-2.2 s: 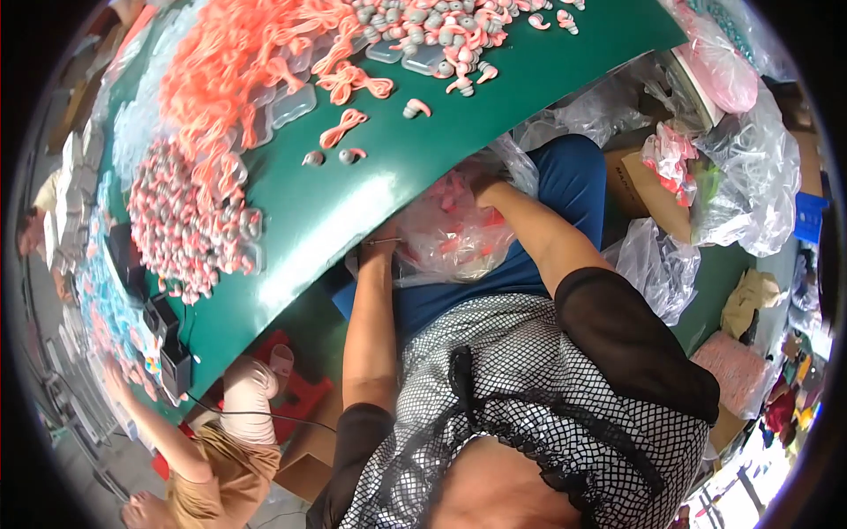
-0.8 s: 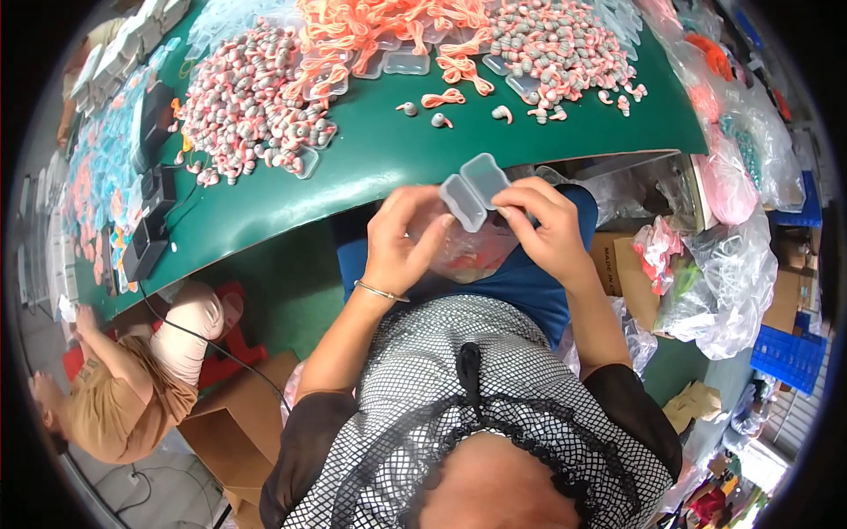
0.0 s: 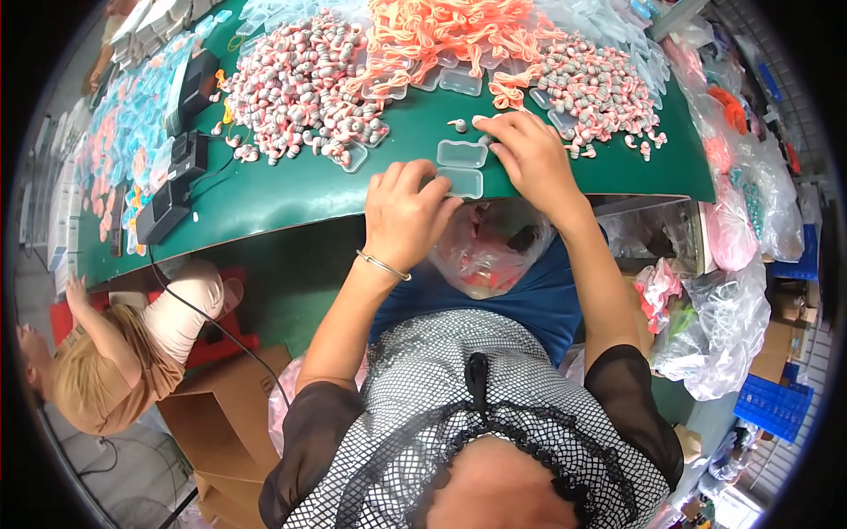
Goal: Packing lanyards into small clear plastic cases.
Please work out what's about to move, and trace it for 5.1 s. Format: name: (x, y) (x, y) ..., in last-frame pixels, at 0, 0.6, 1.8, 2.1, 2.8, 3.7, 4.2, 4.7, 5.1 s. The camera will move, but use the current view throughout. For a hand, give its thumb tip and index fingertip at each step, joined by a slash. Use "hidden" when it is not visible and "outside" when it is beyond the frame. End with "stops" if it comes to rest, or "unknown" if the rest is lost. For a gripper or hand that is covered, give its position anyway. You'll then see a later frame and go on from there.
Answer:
clear plastic case: (461, 168) (467, 157) (467, 157) (468, 154) (469, 161) (470, 161) (468, 166) (487, 228) hidden
bundled orange lanyard: (492, 121) (492, 121) (492, 121) (492, 121) (500, 123) (472, 166) hidden hidden hidden
gray and pink earplug: (458, 124) hidden (452, 166) (453, 168) (458, 174) hidden hidden hidden hidden
gray and pink earplug: (486, 139) hidden (477, 173) (464, 174) (471, 175) hidden hidden hidden hidden
left hand: (451, 203)/(448, 184) (459, 119)/(456, 112) (447, 163)/(444, 152) (453, 177)/(449, 165) (459, 186)/(451, 164) (461, 185)/(454, 152) (459, 178)/(455, 150) (468, 206)/(466, 171) (465, 193)/(463, 175)
right hand: (496, 144)/(486, 126) (510, 149)/(505, 137) (477, 177)/(481, 169) (468, 175)/(471, 168) (508, 132)/(511, 124) (495, 158)/(487, 141) (479, 180)/(478, 154) (484, 234)/(491, 214) (484, 236)/(485, 227)

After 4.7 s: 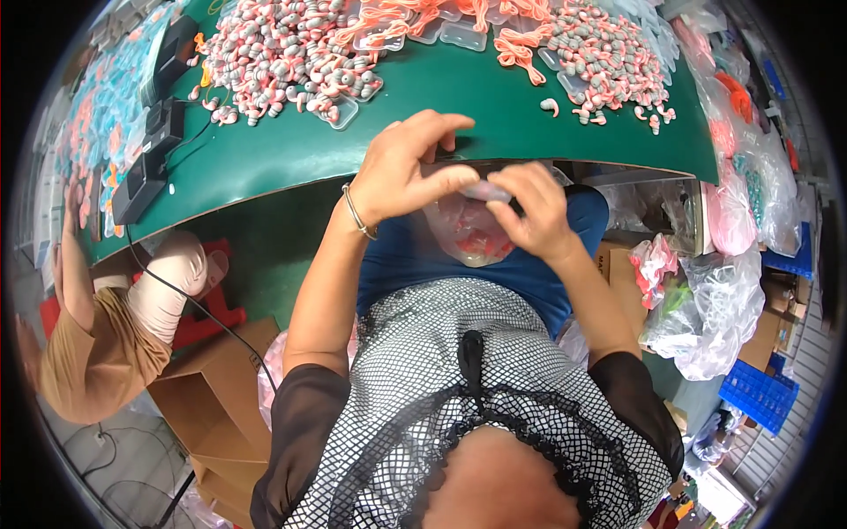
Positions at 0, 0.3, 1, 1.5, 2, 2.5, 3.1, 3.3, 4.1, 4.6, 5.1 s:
clear plastic case: (463, 36) (463, 36) (463, 36) (463, 36) (463, 36) (463, 36) (483, 54) (485, 66) (466, 115) stops
bundled orange lanyard: hidden hidden hidden hidden hidden (424, 49) (427, 48) (441, 56) (421, 104) (391, 117) (391, 117)
bundled orange lanyard: hidden hidden hidden hidden hidden (424, 36) (450, 49) (433, 71) stops
gray and pink earplug: (549, 106) (549, 106) (543, 104) (524, 101) hidden hidden hidden hidden (508, 83) (506, 82) (509, 89)
left hand: (467, 167)/(466, 129) (464, 152)/(461, 133) (451, 128)/(451, 118) (370, 93)/(363, 75) (382, 51)/(384, 51) (393, 69)/(391, 52) (435, 86)/(422, 49) (451, 84)/(447, 60) (408, 123)/(404, 116) (396, 117)/(398, 112) (370, 88)/(369, 80)
right hand: (483, 198)/(491, 176) (479, 200)/(480, 190) (543, 116)/(542, 98) (531, 100)/(526, 90) (520, 96)/(512, 86) (501, 64)/(487, 49) (485, 77)/(487, 68) (489, 91)/(491, 84) (461, 154)/(470, 138) (506, 92)/(511, 80) (504, 89)/(507, 80)

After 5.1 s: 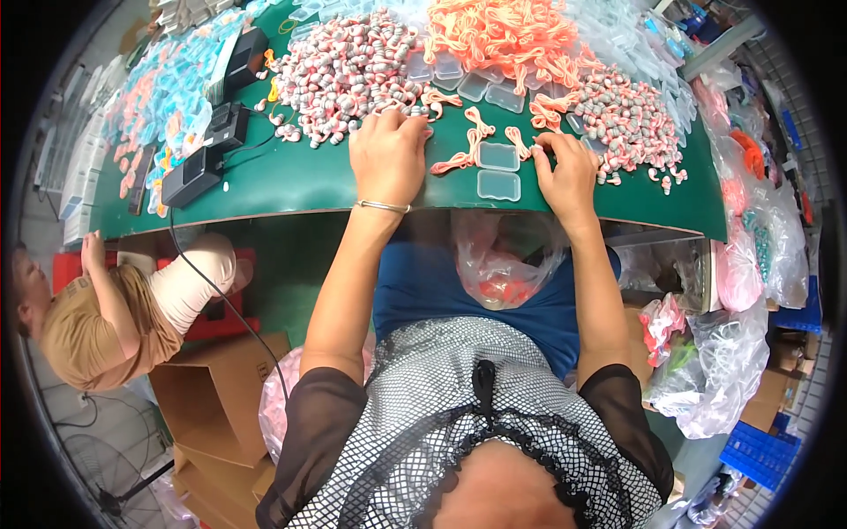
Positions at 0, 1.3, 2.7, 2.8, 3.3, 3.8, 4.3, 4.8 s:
clear plastic case: (499, 172) (499, 170) (509, 188) (511, 187) (514, 200) hidden hidden hidden
gray and pink earplug: (540, 149) (505, 184) hidden hidden hidden hidden hidden hidden
gray and pink earplug: (427, 131) (494, 181) hidden hidden hidden hidden hidden hidden
left hand: (422, 135)/(422, 127) (492, 199)/(492, 172) (496, 196)/(494, 157) (496, 196)/(495, 159) (509, 211)/(499, 186) (457, 165)/(455, 152) (457, 173)/(455, 158) (416, 141)/(415, 127)
right hand: (536, 150)/(540, 141) (528, 151)/(529, 138) (514, 192)/(513, 171) (512, 198)/(510, 178) (518, 207)/(518, 186) (528, 137)/(529, 120) (504, 103)/(507, 96) (504, 133)/(508, 114)

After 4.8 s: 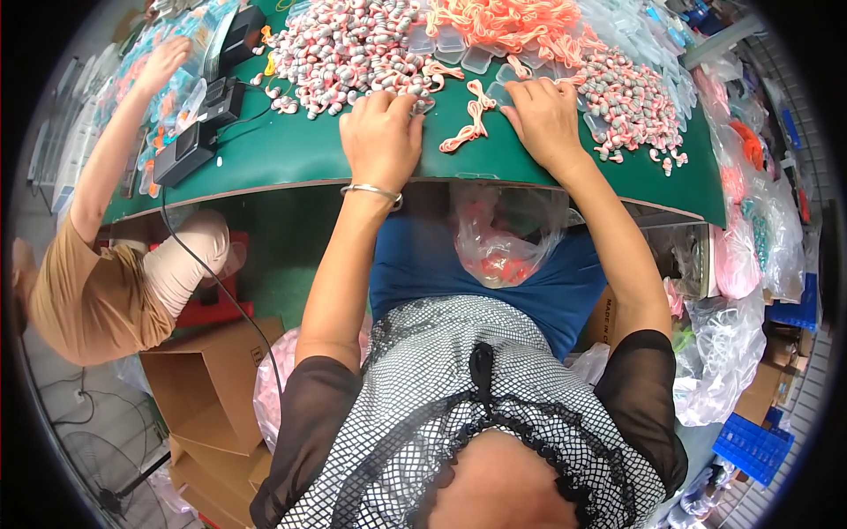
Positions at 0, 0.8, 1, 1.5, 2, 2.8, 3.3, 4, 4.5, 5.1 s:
clear plastic case: (503, 89) (517, 102) (525, 133) (526, 151) (526, 151) (530, 152) (523, 155) (525, 157) (533, 176) (529, 203)
bundled orange lanyard: hidden hidden hidden hidden hidden (561, 109) (526, 149) (525, 159) hidden hidden
gray and pink earplug: hidden (429, 108) (430, 106) (466, 126) (498, 147) (517, 165) (509, 166) hidden hidden hidden
gray and pink earplug: hidden hidden hidden (598, 148) (588, 153) (527, 168) (527, 168) (527, 168) hidden hidden
left hand: (415, 115)/(413, 100) (418, 111)/(420, 104) (422, 115)/(422, 107) (481, 160)/(487, 152) (486, 158)/(489, 147) (514, 176)/(521, 146) (512, 181)/(514, 141) (515, 180)/(521, 127) (526, 183)/(517, 169) (519, 212)/(510, 193)
right hand: (504, 109)/(508, 91) (512, 110)/(520, 63) (525, 139)/(522, 114) (603, 139)/(603, 132) (588, 160)/(591, 149) (561, 116)/(564, 109) (542, 162)/(542, 157) (542, 150)/(544, 134) (530, 186)/(536, 163) (527, 212)/(528, 192)

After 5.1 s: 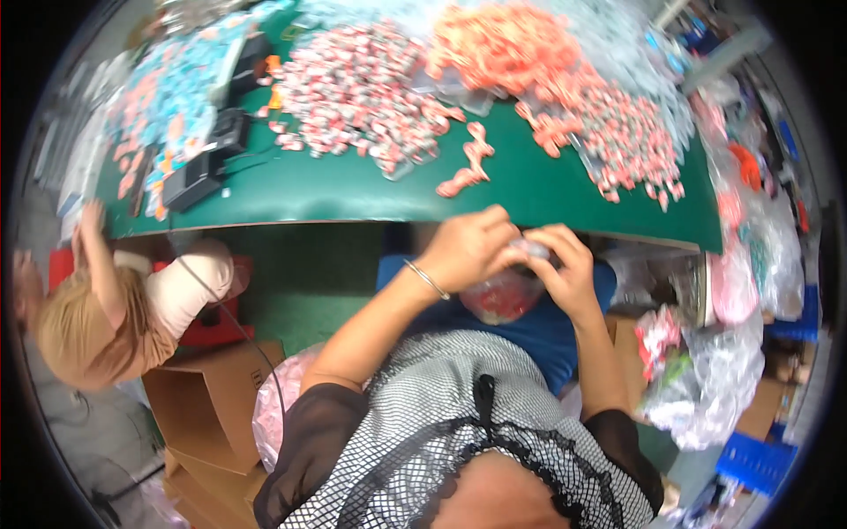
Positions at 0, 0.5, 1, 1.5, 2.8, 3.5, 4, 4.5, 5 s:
clear plastic case: (529, 249) (533, 263) (529, 266) (527, 274) hidden hidden hidden hidden hidden
clear plastic case: (589, 161) (589, 161) (589, 161) (589, 161) (583, 149) (565, 167) (559, 181) (526, 191) (526, 191)
bundled orange lanyard: (458, 183) (458, 183) (458, 183) (458, 183) (475, 179) (479, 179) (475, 178) (472, 184) (466, 185)
left hand: (520, 257)/(512, 238) (531, 274)/(518, 260) (525, 271)/(515, 264) (518, 277)/(511, 272) (464, 187)/(460, 179) (470, 182)/(464, 176) (464, 185)/(464, 172) (456, 191)/(456, 183) (410, 176)/(416, 163)
right hand: (528, 257)/(529, 237) (538, 265)/(532, 258) (530, 266)/(525, 261) (526, 274)/(520, 271) (581, 165)/(589, 154) (579, 150)/(582, 147) (568, 152)/(570, 143) (568, 164)/(564, 155) (592, 196)/(596, 183)

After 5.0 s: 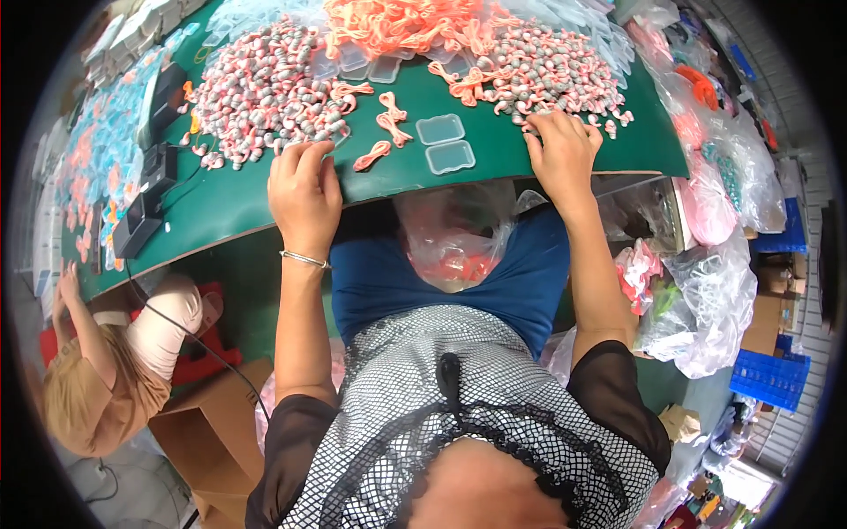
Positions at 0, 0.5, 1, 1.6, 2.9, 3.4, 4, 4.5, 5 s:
clear plastic case: (445, 143) (445, 143) (445, 143) (455, 143) (458, 145) (467, 160) hidden hidden hidden
clear plastic case: (384, 69) (384, 69) (384, 69) (384, 69) (384, 69) (384, 69) (384, 69) (384, 69) (411, 81)
bundled orange lanyard: (372, 156) (372, 156) (372, 156) (372, 156) (372, 156) (372, 156) (372, 156) (375, 138) (370, 141)
gray and pink earplug: (528, 128) (510, 135) (492, 141) (465, 161) (465, 161) hidden hidden hidden hidden
gray and pink earplug: hidden (343, 126) (392, 140) (452, 161) hidden hidden hidden hidden hidden
left hand: (331, 159)/(333, 143) (337, 136)/(334, 123) (393, 134)/(386, 123) (453, 167)/(442, 152) (453, 177)/(446, 140) (459, 167)/(448, 153) (372, 137)/(369, 129) (383, 146)/(380, 133) (384, 144)/(381, 134)
right hand: (532, 136)/(533, 121) (514, 136)/(515, 128) (495, 141)/(496, 131) (481, 132)/(478, 126) (472, 129)/(467, 114) (469, 173)/(468, 150) (484, 135)/(478, 125) (418, 88)/(406, 78) (433, 104)/(434, 95)

